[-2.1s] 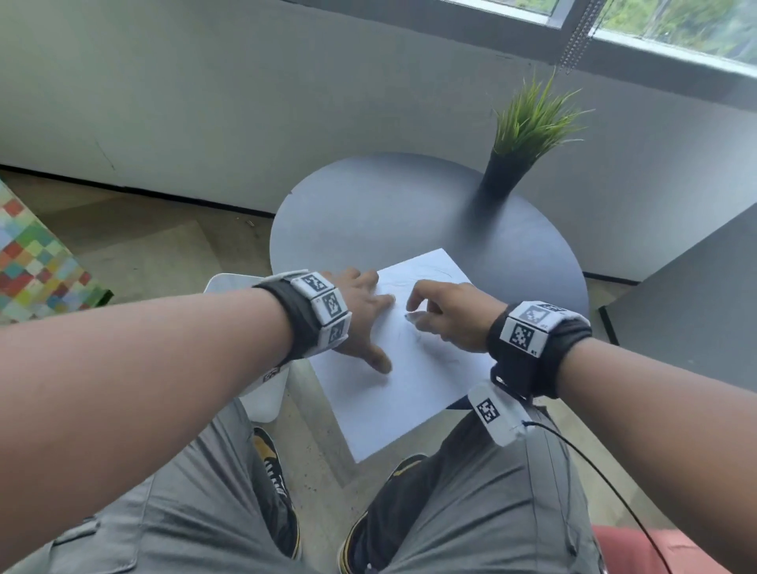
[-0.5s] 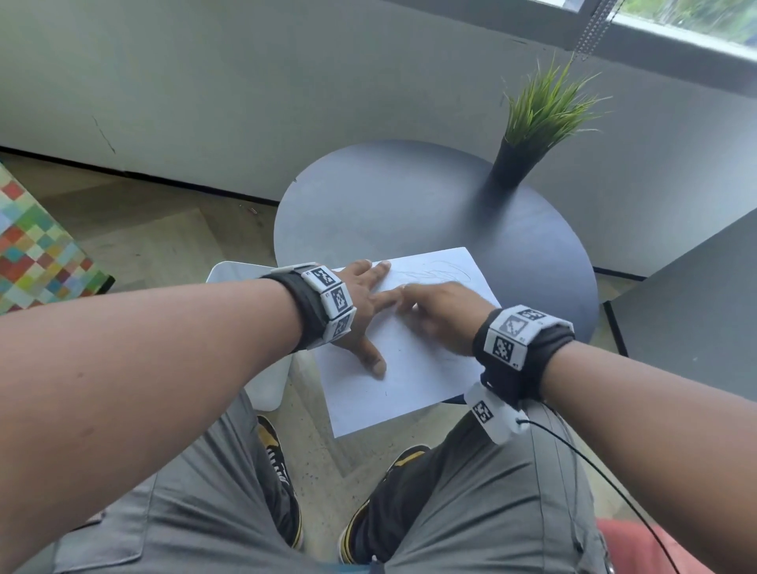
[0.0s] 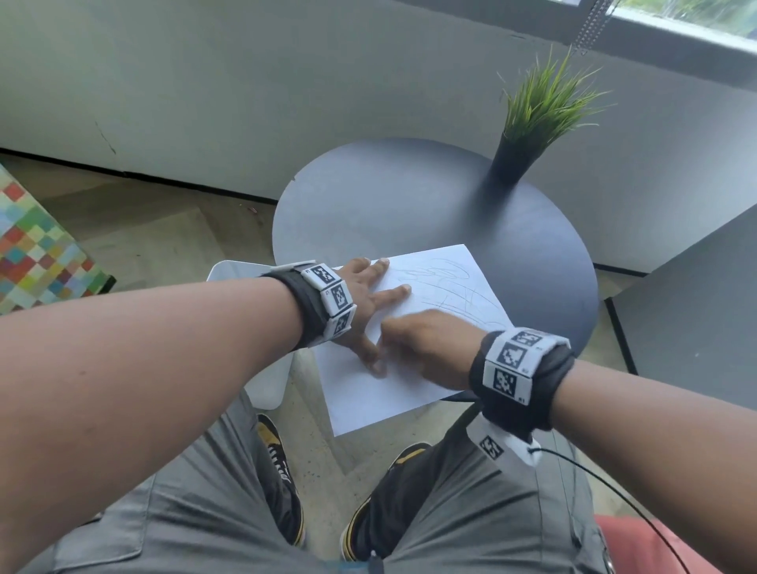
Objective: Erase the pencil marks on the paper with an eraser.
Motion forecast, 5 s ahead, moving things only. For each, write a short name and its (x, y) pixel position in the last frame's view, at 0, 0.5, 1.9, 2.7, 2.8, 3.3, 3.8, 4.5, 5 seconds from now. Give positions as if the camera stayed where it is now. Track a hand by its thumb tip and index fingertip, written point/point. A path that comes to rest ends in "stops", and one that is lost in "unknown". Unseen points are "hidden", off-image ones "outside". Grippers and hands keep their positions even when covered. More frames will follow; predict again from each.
small white eraser: hidden (419, 304) hidden hidden (438, 308) (441, 305) (445, 301) (432, 327) (422, 349)
left hand: (387, 372)/(406, 282) (391, 370)/(407, 281) (401, 370)/(419, 287) (405, 370)/(422, 284) (405, 370)/(422, 284) (404, 372)/(423, 284) (409, 372)/(425, 286) (416, 371)/(427, 287) (418, 370)/(422, 286)
right hand: (410, 352)/(389, 346) (427, 301)/(423, 298) (420, 326)/(413, 309) (433, 329)/(422, 320) (445, 313)/(445, 305) (428, 361)/(416, 347) (446, 305)/(454, 300) (454, 315)/(457, 310) (423, 345)/(432, 347)

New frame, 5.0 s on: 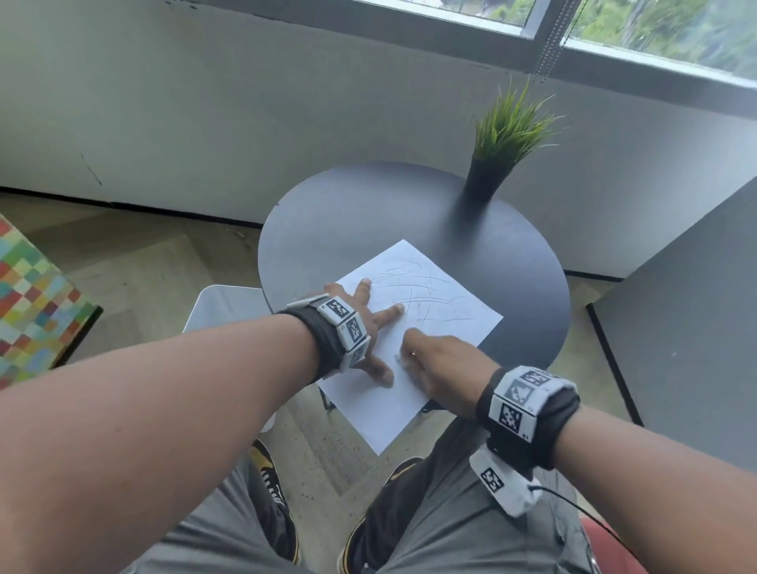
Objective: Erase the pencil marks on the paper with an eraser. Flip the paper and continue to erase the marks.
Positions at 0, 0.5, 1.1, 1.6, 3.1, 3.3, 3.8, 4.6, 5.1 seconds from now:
white paper with pencil marks: (396, 337) (384, 339) (363, 343) (435, 166) (399, 335) (400, 335) (396, 333) (403, 345) (399, 344)
small white eraser: (401, 360) (479, 334) (486, 338) (492, 341) (378, 278) (366, 283) (365, 285) stops
left hand: (401, 381)/(403, 301) (361, 336)/(344, 304) (317, 303)/(317, 301) (343, 162)/(349, 158) (351, 338)/(354, 271) (356, 341)/(355, 269) (355, 348)/(355, 269) (351, 359)/(356, 280) (351, 360)/(359, 280)
right hand: (404, 357)/(414, 358) (459, 338)/(451, 316) (427, 357)/(414, 325) (501, 192)/(500, 191) (386, 284)/(382, 281) (381, 288)/(377, 281) (358, 325)/(348, 318) (371, 290)/(375, 285) (360, 333)/(346, 325)

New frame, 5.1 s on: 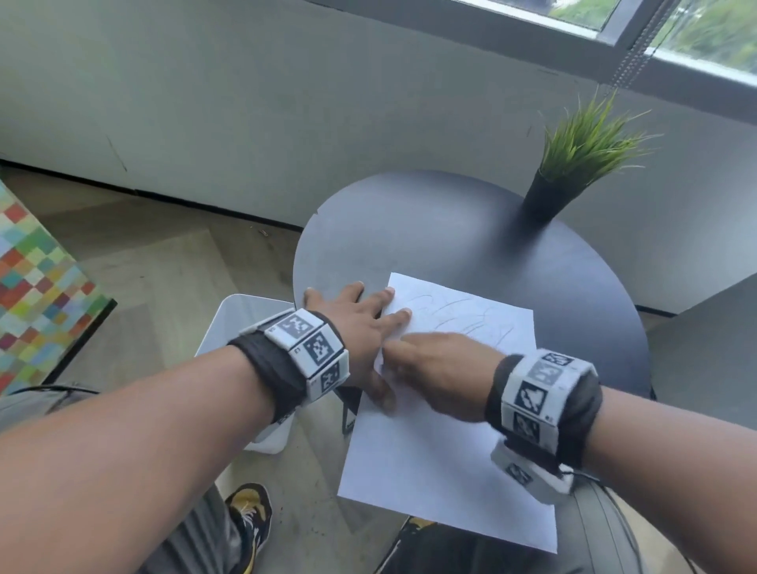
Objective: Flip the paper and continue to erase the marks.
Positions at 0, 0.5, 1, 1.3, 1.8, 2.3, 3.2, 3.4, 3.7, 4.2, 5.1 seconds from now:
white paper with pencil marks: (457, 396) (455, 392) (454, 392) (453, 393) (452, 394) (452, 396) (456, 409) (458, 425) stops
small white eraser: (424, 329) (428, 331) hidden hidden hidden hidden (432, 392) (431, 338) (424, 326) (416, 313) (425, 327)
left hand: (400, 412)/(408, 311) (402, 413)/(416, 314) (400, 415)/(414, 312) (399, 416)/(416, 313) (398, 418)/(425, 322) (398, 421)/(430, 327) (406, 385)/(410, 293) (405, 401)/(414, 304) (402, 397)/(403, 295) stops
right hand: (411, 378)/(394, 367) (446, 332)/(438, 324) (420, 384)/(407, 372) (419, 379)/(406, 368) (444, 369)/(442, 364) (445, 378)/(444, 370) (439, 394)/(434, 385) (427, 333)/(435, 331) (422, 321)/(433, 319) (419, 308)/(424, 308) (426, 325)/(435, 322)

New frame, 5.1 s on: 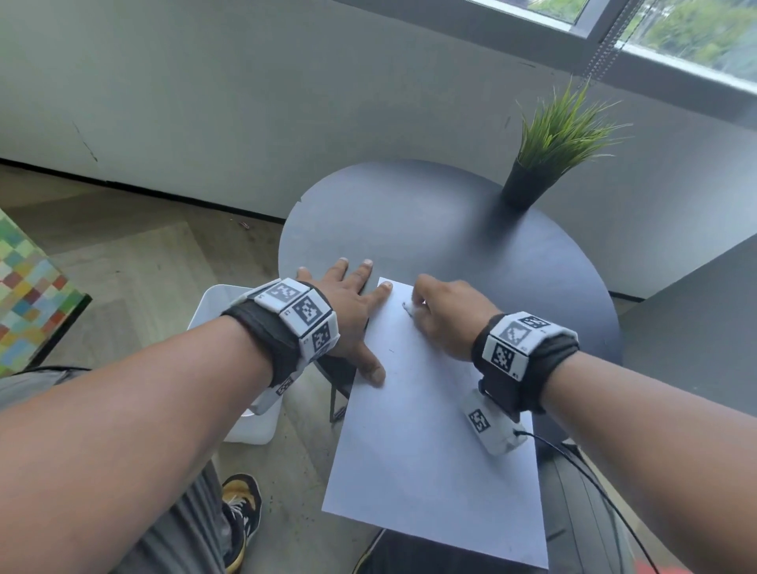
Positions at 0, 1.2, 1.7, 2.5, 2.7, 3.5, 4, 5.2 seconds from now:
white paper with pencil marks: (444, 405) (443, 405) (445, 400) (440, 402) (432, 398) (416, 398) (408, 400) (407, 400)
small white eraser: (409, 309) hidden (405, 330) (440, 323) (440, 320) (415, 336) hidden (426, 329)
left hand: (386, 382)/(387, 278) (389, 392)/(400, 295) (390, 391)/(399, 294) (393, 382)/(404, 305) (435, 382)/(409, 317) (425, 400)/(416, 300) (418, 401)/(412, 296) (412, 411)/(421, 306)
right hand: (411, 307)/(419, 305) (407, 328)/(406, 313) (413, 328)/(419, 324) (442, 317)/(450, 320) (442, 316)/(450, 316) (419, 335)/(417, 323) (428, 339)/(425, 332) (432, 330)/(437, 327)

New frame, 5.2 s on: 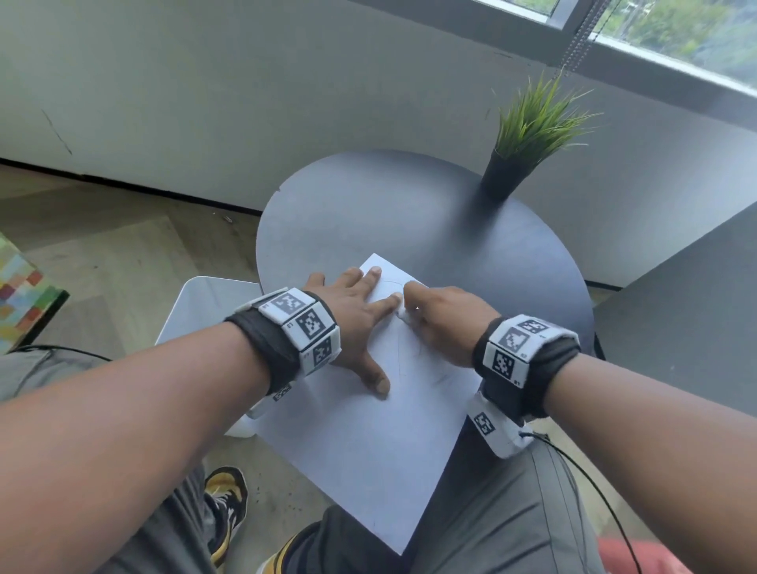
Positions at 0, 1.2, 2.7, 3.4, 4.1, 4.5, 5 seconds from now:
small white eraser: (403, 314) hidden (412, 316) (406, 310) (408, 327) (409, 329) (393, 370)
left hand: (389, 393)/(400, 292) (389, 401)/(394, 295) (389, 404)/(393, 298) (387, 404)/(388, 294) (386, 407)/(395, 298) (387, 408)/(395, 305) (390, 414)/(394, 304)
right hand: (409, 315)/(414, 311) (397, 368)/(394, 360) (409, 314)/(416, 307) (408, 304)/(413, 303) (402, 322)/(411, 320) (407, 320)/(417, 319) (395, 366)/(408, 365)

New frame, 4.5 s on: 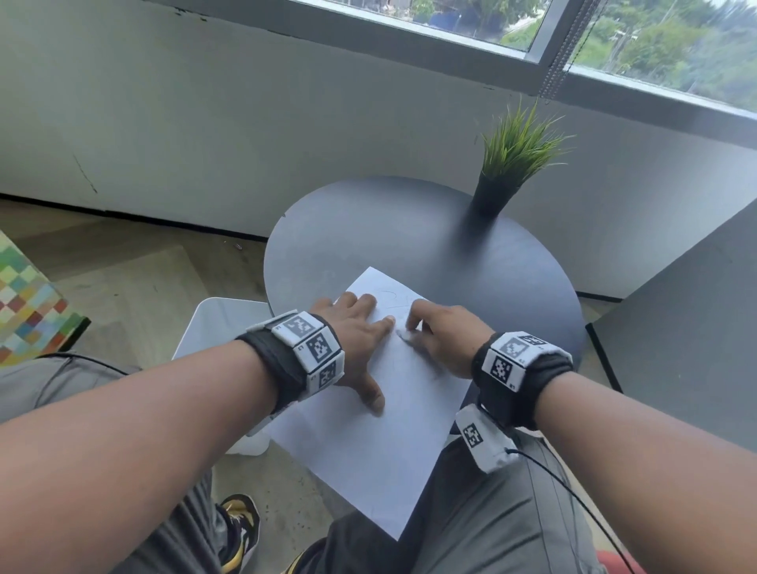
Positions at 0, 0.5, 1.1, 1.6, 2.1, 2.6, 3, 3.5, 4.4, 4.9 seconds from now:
white paper with pencil marks: (382, 385) (380, 383) (381, 382) (381, 382) (381, 383) (382, 382) (381, 380) (384, 376) (385, 360) (386, 360)
small white eraser: (405, 336) (389, 374) (400, 347) (392, 383) (393, 331) (398, 343) (403, 352) (409, 364) (417, 344) (413, 345)
right hand: (402, 328)/(411, 327) (391, 370)/(403, 369) (400, 344)/(403, 340) (388, 374)/(399, 374) (396, 331)/(403, 330) (394, 336)/(396, 330) (391, 369)/(397, 366) (406, 362)/(412, 360) (412, 343)/(427, 340) (411, 342)/(427, 340)

